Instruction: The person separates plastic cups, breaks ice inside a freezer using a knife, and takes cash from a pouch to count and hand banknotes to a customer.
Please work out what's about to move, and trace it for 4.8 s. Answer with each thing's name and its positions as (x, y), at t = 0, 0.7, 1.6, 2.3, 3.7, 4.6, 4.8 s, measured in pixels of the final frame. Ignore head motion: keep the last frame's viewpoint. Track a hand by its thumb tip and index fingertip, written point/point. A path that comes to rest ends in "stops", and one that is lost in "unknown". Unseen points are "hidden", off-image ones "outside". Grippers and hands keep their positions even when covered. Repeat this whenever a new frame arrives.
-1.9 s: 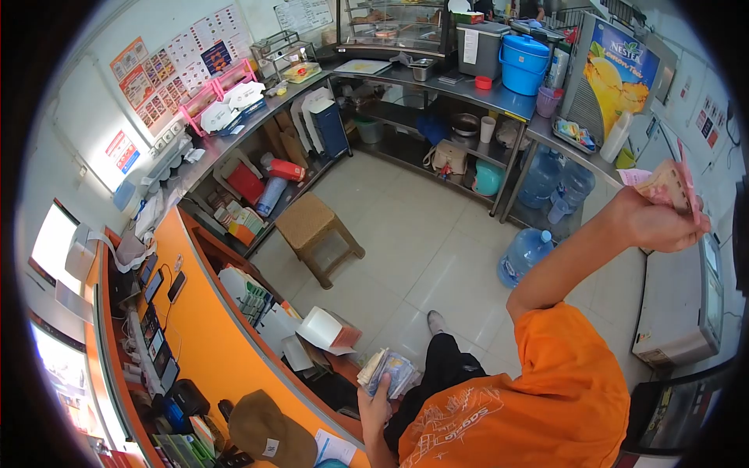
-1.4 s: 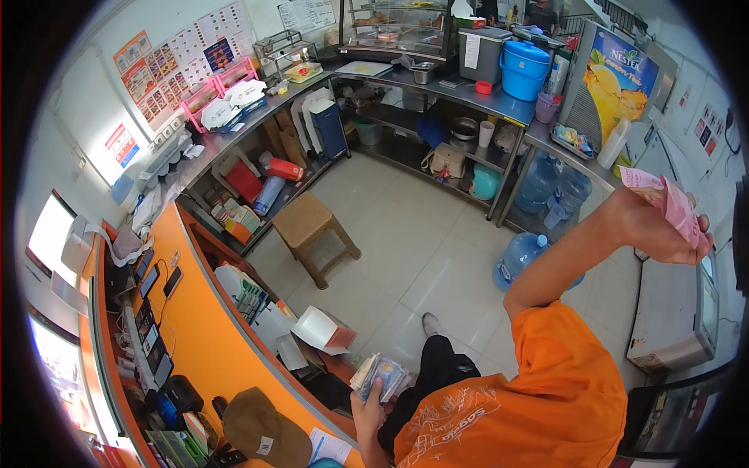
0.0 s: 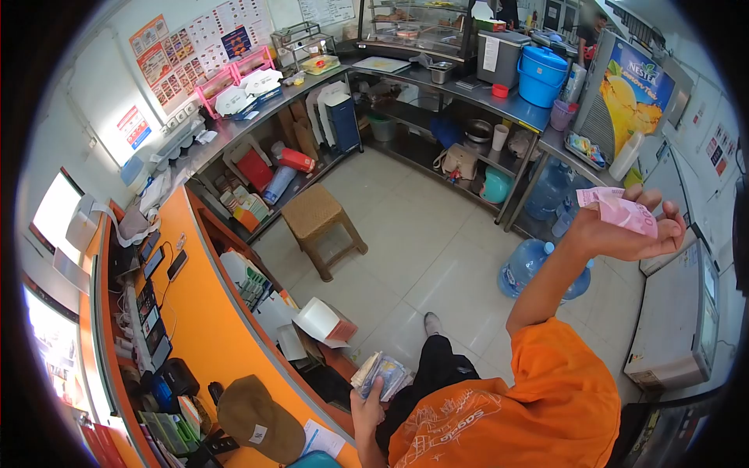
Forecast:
stack of mixed banknotes: (380, 377) (380, 374) (346, 437) outside outside outside outside
folded pink banknotes: (620, 211) (534, 208) (339, 413) outside outside stops
left hand: (378, 377)/(379, 373) (378, 378)/(380, 372) (351, 444)/(342, 439) outside outside stops
right hand: (681, 227)/(673, 214) (604, 199)/(578, 176) (319, 351)/(323, 377) (264, 460)/(267, 459) outside outside outside

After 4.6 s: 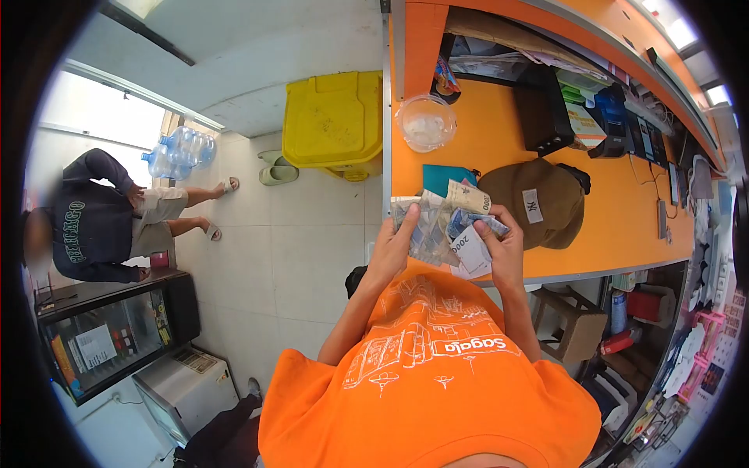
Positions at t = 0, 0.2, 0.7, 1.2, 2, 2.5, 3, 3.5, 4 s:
stack of mixed banknotes: (445, 228) (448, 229) (451, 232) (444, 228) (443, 225) (449, 229) (466, 240) (458, 240) (448, 230)
left hand: (416, 211)/(426, 214) (425, 218)/(431, 214) (445, 235)/(449, 220) (443, 234)/(440, 211) (451, 230)/(444, 212) (456, 237)/(452, 215) (464, 244)/(469, 235) (456, 245)/(457, 228) (453, 244)/(447, 223)
right hand: (475, 222)/(477, 213) (478, 222)/(478, 212) (474, 224)/(477, 217) (519, 212)/(530, 199) (476, 254)/(478, 233) (498, 232)/(506, 226) (521, 206)/(532, 199) (499, 208)/(510, 202) (519, 192)/(517, 192)

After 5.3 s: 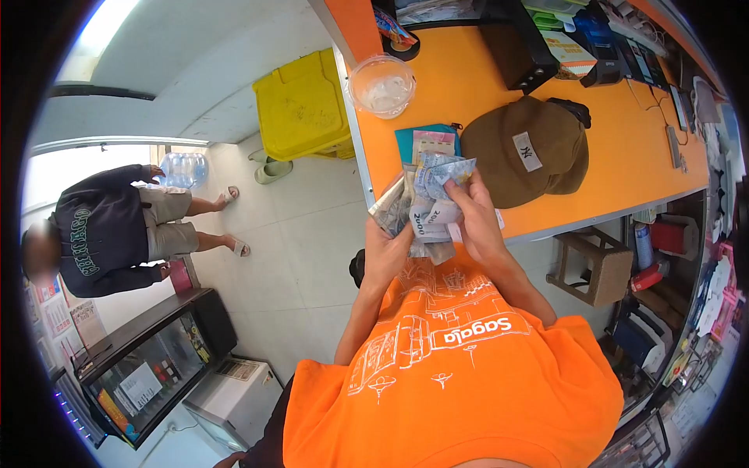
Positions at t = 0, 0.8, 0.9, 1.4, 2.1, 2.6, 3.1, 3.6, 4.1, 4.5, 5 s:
stack of mixed banknotes: (424, 206) (386, 221) (376, 222) (402, 215) (432, 217) (373, 229) (386, 230) (335, 229) (352, 227) stops
folded pink banknotes: (433, 146) (433, 146) (433, 146) (433, 146) (433, 146) (433, 146) (433, 146) (422, 166) (175, 235) (164, 231) (148, 232)
left hand: (418, 217)/(406, 178) (379, 217)/(383, 202) (372, 215)/(375, 193) (384, 213)/(398, 202) (399, 220)/(401, 197) (365, 228)/(361, 215) (373, 233)/(370, 216) (335, 231)/(330, 219) (352, 229)/(344, 216) (361, 229)/(352, 217) (354, 232)/(343, 217)
right hand: (447, 178)/(447, 159) (393, 218)/(395, 185) (389, 219)/(389, 193) (407, 215)/(402, 184) (423, 215)/(426, 201) (392, 228)/(382, 214) (397, 225)/(396, 214) (428, 161)/(427, 128) (176, 227)/(173, 196) (165, 216)/(169, 202) (146, 211)/(150, 216)

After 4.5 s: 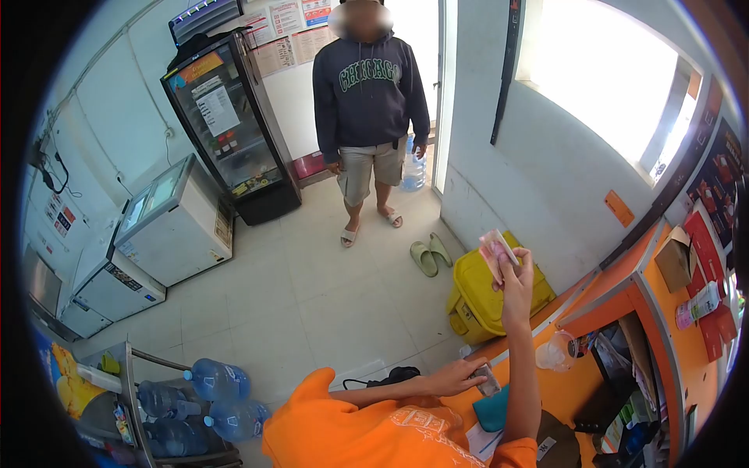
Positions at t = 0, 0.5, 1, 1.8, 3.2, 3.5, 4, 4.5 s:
stack of mixed banknotes: (486, 378) (485, 376) (490, 379) (488, 381) (458, 333) (488, 367) (500, 402) (502, 407)
folded pink banknotes: (497, 254) (485, 229) (496, 245) (472, 230) (434, 175) hidden hidden hidden
left hand: (487, 379)/(487, 369) (485, 376)/(487, 364) (491, 382)/(494, 368) (489, 380)/(496, 366) (458, 340)/(459, 333) (486, 360)/(488, 356) (507, 371)/(513, 372) (493, 415)/(514, 382)
right hand: (505, 253)/(511, 254) (498, 228)/(490, 226) (504, 236)/(492, 234) (484, 233)/(479, 233) (468, 326)/(473, 317) (492, 369)/(496, 362) (503, 407)/(501, 404) (505, 407)/(504, 408)

